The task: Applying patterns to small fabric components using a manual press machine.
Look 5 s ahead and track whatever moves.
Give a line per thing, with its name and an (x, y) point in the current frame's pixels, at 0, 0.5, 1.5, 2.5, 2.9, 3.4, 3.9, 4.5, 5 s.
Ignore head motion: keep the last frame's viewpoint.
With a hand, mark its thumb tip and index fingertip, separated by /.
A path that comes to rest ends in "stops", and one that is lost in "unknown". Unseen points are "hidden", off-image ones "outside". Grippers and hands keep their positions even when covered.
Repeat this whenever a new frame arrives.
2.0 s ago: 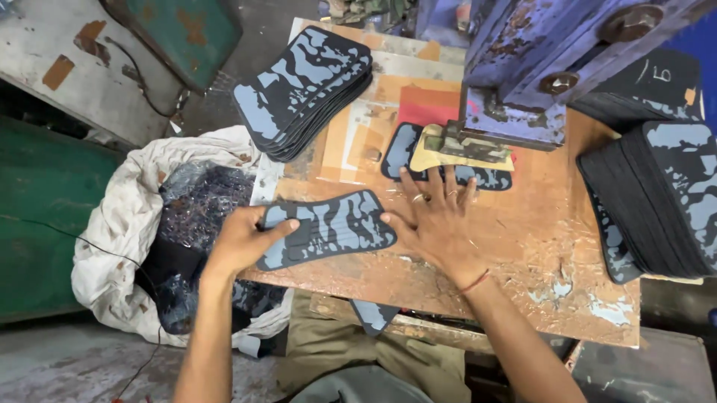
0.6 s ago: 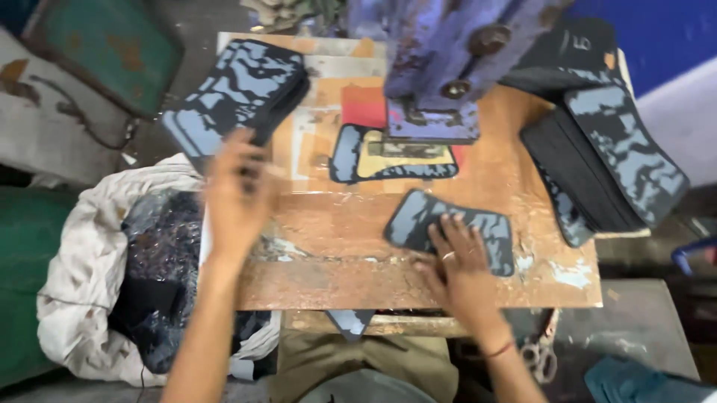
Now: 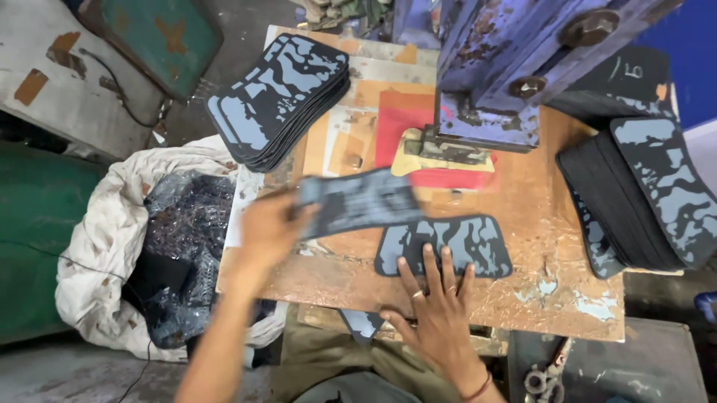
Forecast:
camouflage fabric piece: (356, 203) (308, 241) (262, 86) (283, 98) (283, 98) (283, 98) hidden hidden hidden
camouflage fabric piece: (443, 246) (421, 171) (421, 172) (291, 240) (314, 247) (307, 251) (251, 82) (275, 98) (275, 98)
camouflage fabric piece: (670, 185) (670, 185) (645, 162) (441, 216) (428, 172) (424, 173) (424, 173) (428, 163) (288, 247)
camouflage fabric piece: hidden hidden hidden (666, 192) (666, 192) (666, 192) (648, 168) (440, 237) (428, 187)
left hand: (314, 210)/(312, 200) (277, 241)/(277, 241) (229, 100)/(213, 77) (259, 237)/(256, 227) (283, 240)/(280, 240) (277, 245)/(274, 246) (220, 94)/(208, 78) (384, 155)/(365, 160) (257, 254)/(257, 241)
right hand: (382, 304)/(402, 254) (361, 224)/(377, 181) (612, 198)/(657, 168) (382, 281)/(400, 229) (363, 227)/(382, 182) (398, 286)/(411, 248) (607, 191)/(647, 165) (394, 271)/(409, 234) (372, 246)/(388, 198)

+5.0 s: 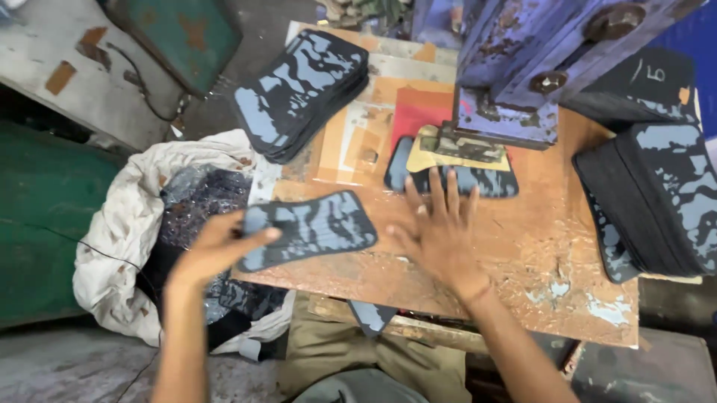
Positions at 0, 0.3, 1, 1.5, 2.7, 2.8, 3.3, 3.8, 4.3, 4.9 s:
camouflage fabric piece: (307, 229) (322, 232) (310, 219) (303, 79) (303, 79) (303, 79) (303, 79) (303, 79) (303, 79) hidden
camouflage fabric piece: (450, 175) (441, 163) (458, 158) (458, 158) (324, 241) (311, 237) (311, 225) (310, 230) (309, 218) (300, 85)
camouflage fabric piece: (681, 188) (681, 188) (681, 188) (595, 233) (445, 246) (445, 244) (445, 160) stops
left hand: (276, 235)/(276, 222) (293, 233)/(290, 233) (278, 214)/(274, 209) (306, 108)/(286, 77) (296, 241)/(292, 242) (281, 239)/(280, 244) (283, 227)/(281, 231) (280, 235)/(279, 234) (274, 219)/(268, 216) (345, 155)/(329, 114)
right hand: (390, 233)/(408, 185) (374, 217)/(394, 173) (488, 263)/(517, 224) (566, 257)/(569, 232) (432, 288)/(437, 281) (411, 290)/(422, 270) (388, 208)/(408, 165) (397, 265)/(409, 223) (480, 267)/(495, 242) (541, 269)/(575, 252)

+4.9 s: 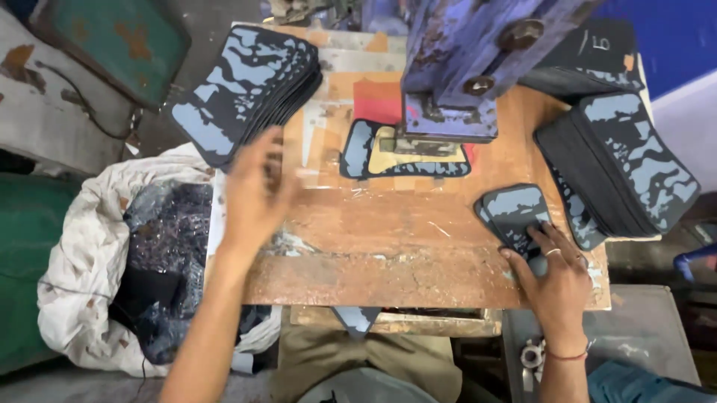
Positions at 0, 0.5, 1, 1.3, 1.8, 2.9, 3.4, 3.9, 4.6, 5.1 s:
camouflage fabric piece: (403, 157) (410, 163) (283, 261) (293, 249) (288, 264) (233, 95) (233, 95) (233, 95) (233, 95) hidden
camouflage fabric piece: (531, 233) (426, 237) (393, 160) (398, 159) (393, 166) (405, 158) (279, 247) (294, 253) (253, 212) (230, 76)
camouflage fabric piece: (502, 254) (502, 254) (502, 254) (502, 254) (502, 254) (430, 246) (420, 230) (387, 171) (413, 150) (413, 150)
camouflage fabric piece: (639, 160) (639, 160) (639, 160) (639, 160) (639, 160) (639, 160) (639, 160) (639, 160) (639, 160) (470, 223)
left hand: (296, 163)/(272, 123) (352, 160)/(343, 160) (254, 264)/(250, 256) (260, 251)/(253, 257) (256, 263)/(255, 256) (347, 158)/(327, 134) (245, 247)/(244, 236) (260, 250)/(255, 256) (218, 224)/(209, 213) (252, 140)/(227, 116)
right hand: (507, 248)/(536, 228) (421, 273)/(425, 260) (355, 222)/(365, 174) (345, 218)/(357, 171) (377, 281)/(381, 242) (400, 257)/(411, 229) (373, 297)/(388, 241) (345, 224)/(355, 178) (498, 224)/(529, 187) (453, 253)/(471, 223)

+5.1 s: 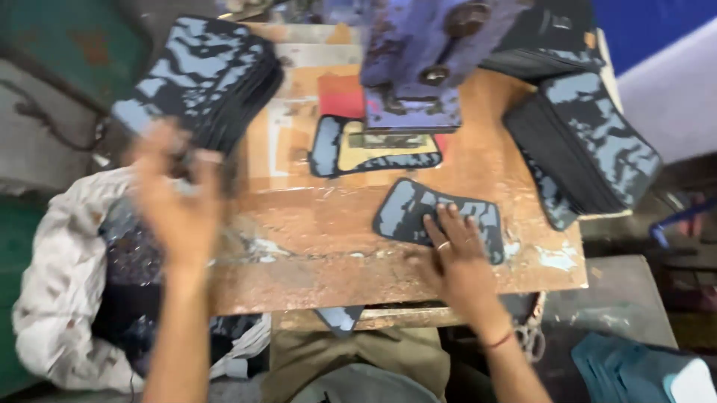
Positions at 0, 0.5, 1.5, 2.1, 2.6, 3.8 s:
camouflage fabric piece: (373, 151) (369, 165) (264, 265) (149, 119) (188, 106) (188, 106)
camouflage fabric piece: (438, 219) (388, 227) (359, 168) (359, 168) (367, 159) (265, 259)
camouflage fabric piece: (600, 137) (600, 137) (600, 137) (569, 139) (397, 228) (360, 163)
left hand: (211, 160)/(181, 139) (323, 168)/(314, 169) (229, 266)/(224, 265) (117, 149)/(98, 128) (306, 179)/(282, 147) (230, 264)/(228, 264)
right hand: (424, 251)/(437, 219) (344, 289)/(356, 243) (349, 276)/(353, 232) (535, 153)/(598, 119) (369, 265)/(382, 225) (340, 267)/(346, 221)

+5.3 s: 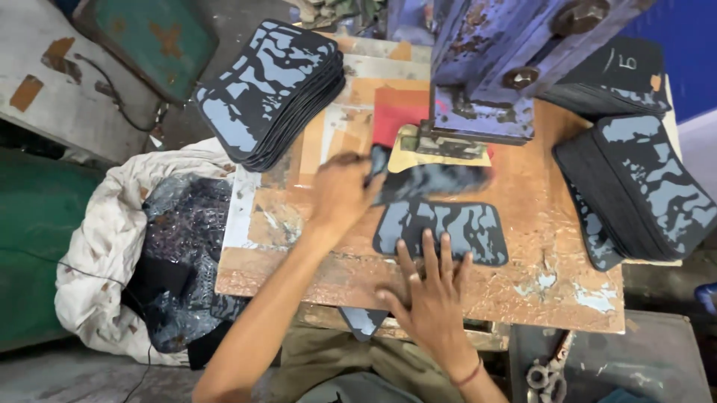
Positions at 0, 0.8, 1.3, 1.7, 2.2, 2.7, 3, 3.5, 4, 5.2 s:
camouflage fabric piece: (428, 179) (308, 243) (307, 225) (267, 85) (267, 85) (267, 85) (267, 85) (267, 85) hidden hidden
camouflage fabric piece: (440, 233) (429, 160) (429, 160) (429, 160) (425, 157) (262, 245) (301, 241) (298, 248) (269, 116) (274, 91)
camouflage fabric piece: (656, 181) (656, 181) (656, 181) (582, 189) (523, 234) (438, 240) (421, 160) (421, 169) (421, 169) (290, 249)
camouflage fabric piece: hidden hidden hidden hidden hidden (534, 248) (534, 248) (534, 248) (536, 253) (433, 190)
left hand: (371, 173)/(355, 175) (278, 243)/(275, 240) (262, 221)/(258, 221) (229, 93)/(183, 54) (381, 149)/(367, 145) (231, 243)/(234, 231) (270, 239)/(271, 237) (267, 244)/(264, 246) (236, 142)/(234, 142) (256, 251)/(257, 238)
right hand: (383, 288)/(403, 242) (379, 244)/(395, 199) (493, 254)/(516, 223) (556, 217)/(570, 188) (509, 247)/(517, 236) (389, 294)/(411, 247) (372, 219)/(387, 173) (386, 271)/(397, 228) (487, 247)/(516, 227) (382, 250)/(394, 201)

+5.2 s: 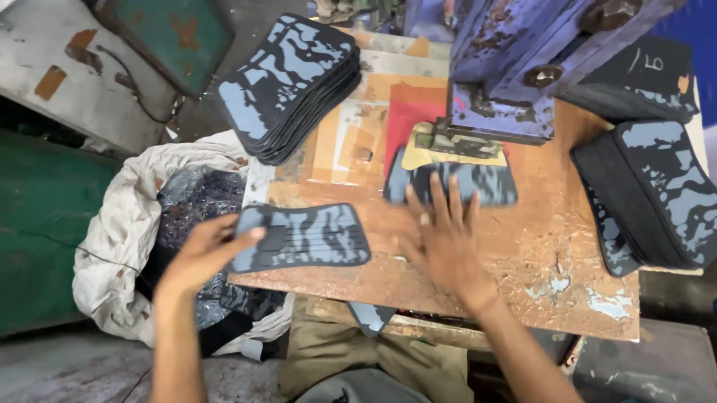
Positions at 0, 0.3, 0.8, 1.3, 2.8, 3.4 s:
camouflage fabric piece: (300, 236) (331, 240) (327, 241) (272, 55) (285, 64) (285, 64)
camouflage fabric piece: (450, 181) (435, 161) (450, 161) (450, 161) (313, 240) (287, 156)
camouflage fabric piece: (672, 188) (672, 188) (672, 188) (657, 176) (439, 156) (439, 156)
left hand: (266, 237)/(268, 224) (295, 239)/(287, 243) (297, 236)/(289, 228) (239, 71)/(209, 26) (285, 232)/(285, 225) (243, 166)/(237, 156)
right hand: (394, 242)/(409, 191) (371, 214)/(391, 167) (427, 280)/(444, 238) (615, 204)/(631, 180) (387, 236)/(405, 192) (610, 195)/(696, 170)

